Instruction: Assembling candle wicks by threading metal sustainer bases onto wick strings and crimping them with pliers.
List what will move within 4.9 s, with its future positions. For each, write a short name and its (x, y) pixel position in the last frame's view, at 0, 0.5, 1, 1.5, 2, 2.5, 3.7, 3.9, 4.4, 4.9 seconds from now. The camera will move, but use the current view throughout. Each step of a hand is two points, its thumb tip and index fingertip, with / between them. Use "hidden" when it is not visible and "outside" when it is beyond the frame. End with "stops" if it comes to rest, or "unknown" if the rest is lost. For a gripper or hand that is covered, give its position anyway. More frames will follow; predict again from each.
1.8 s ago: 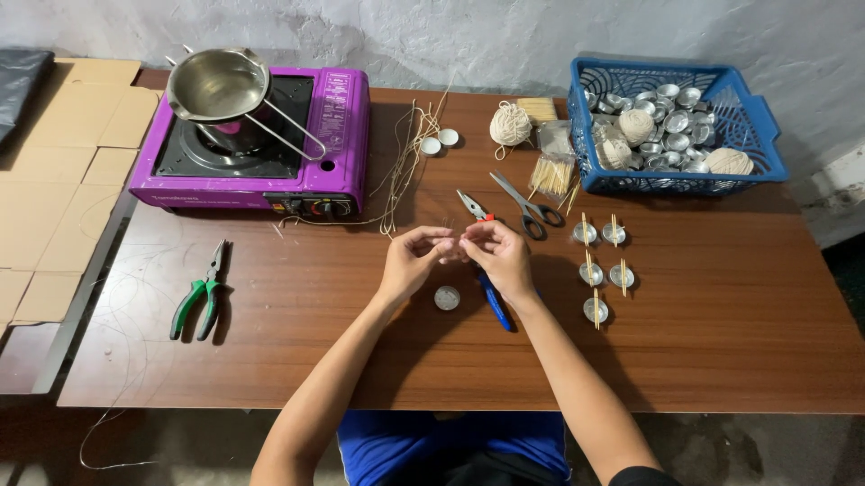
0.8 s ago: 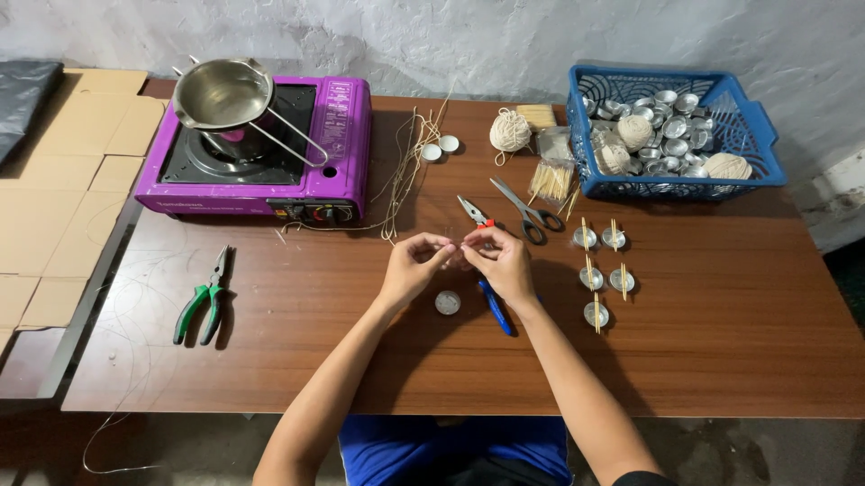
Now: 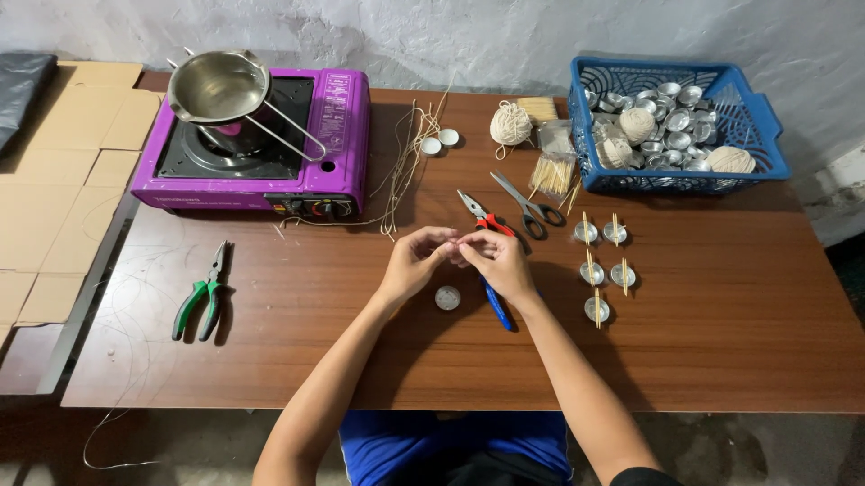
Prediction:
blue-handled flush cutters: (495, 300) (495, 300) (495, 300) (495, 300) (495, 300) (496, 282) (490, 271) (488, 272) (489, 275) (482, 281)
right hand: (458, 247)/(455, 240) (459, 250)/(458, 240) (456, 253)/(456, 240) (458, 250)/(458, 237) (489, 320)/(517, 278) (500, 303)/(504, 275) (485, 272)/(492, 271) (482, 273)/(490, 273) (483, 273)/(489, 281) (483, 283)/(485, 293)

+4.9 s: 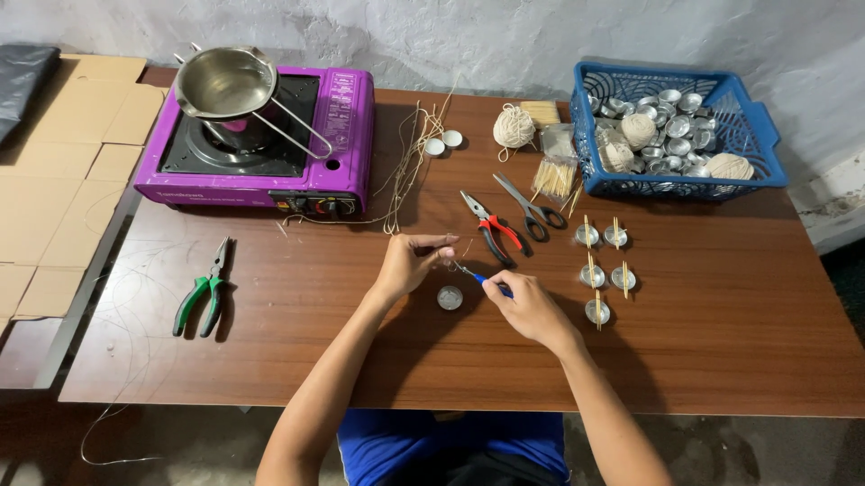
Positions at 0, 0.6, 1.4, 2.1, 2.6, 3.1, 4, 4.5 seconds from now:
short wick with metal sustainer: (462, 255) (457, 268) (457, 266) (461, 264) (441, 231) (445, 234) stops
left hand: (458, 253)/(459, 235) (454, 257)/(458, 242) (442, 244)/(446, 226) (465, 263)/(462, 256) (442, 237)/(440, 227) (446, 239)/(444, 231) stops
right hand: (484, 284)/(486, 294) (481, 287)/(485, 301) (479, 287)/(490, 301) (474, 291)/(496, 283) (483, 297)/(501, 276) (480, 295)/(504, 267) (548, 190)/(545, 193) (548, 194)/(544, 195)

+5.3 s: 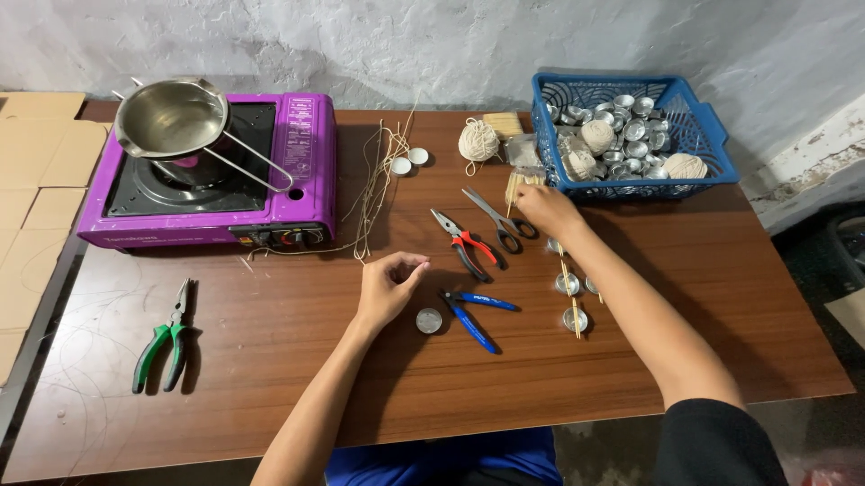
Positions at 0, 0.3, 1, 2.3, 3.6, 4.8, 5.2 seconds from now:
pair of wooden toothpicks: hidden hidden (510, 201) (441, 271) (447, 268) (443, 266) (445, 259)
right hand: (522, 202)/(521, 206) (520, 205)/(524, 206) (510, 211)/(513, 210) (441, 257)/(440, 249) (442, 262)/(448, 245) (438, 272)/(440, 259) (448, 265)/(447, 256)

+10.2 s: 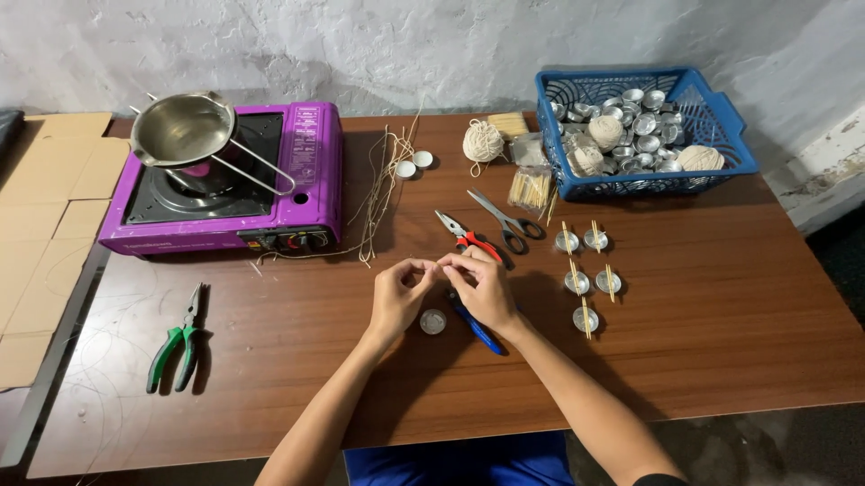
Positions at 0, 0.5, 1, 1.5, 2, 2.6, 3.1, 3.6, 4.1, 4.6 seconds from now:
pair of wooden toothpicks: (441, 265) (439, 266) (437, 262) (437, 271) (430, 280) (439, 269) stops
left hand: (441, 268)/(438, 270) (438, 270)/(437, 269) (436, 274)/(433, 268) (431, 270)/(428, 272) (423, 273)/(423, 271) (436, 267)/(431, 269) stops

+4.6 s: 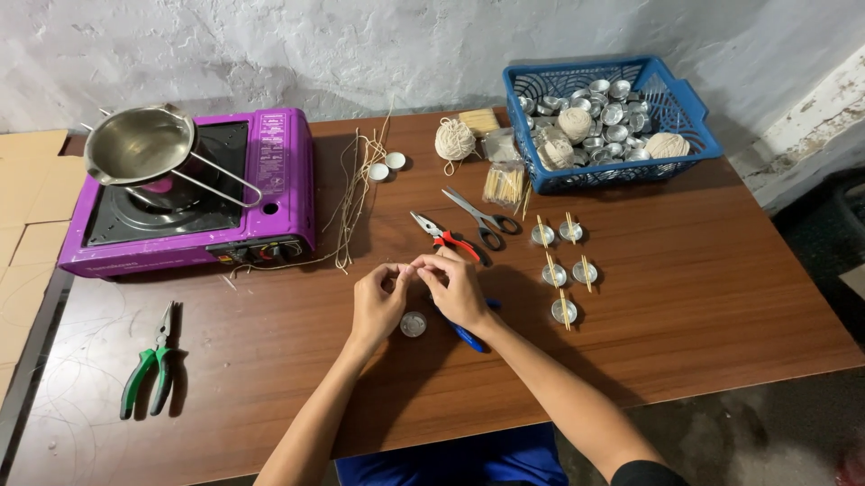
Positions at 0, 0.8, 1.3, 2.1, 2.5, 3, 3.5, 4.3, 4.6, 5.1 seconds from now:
left hand: (412, 267)/(411, 274) (415, 270)/(412, 273) (411, 273)/(401, 271) (408, 276)/(391, 257) (403, 274)/(392, 254) (407, 275)/(393, 257) (409, 271)/(395, 247) (413, 271)/(382, 251) (413, 271)/(380, 257) (411, 271)/(380, 262)

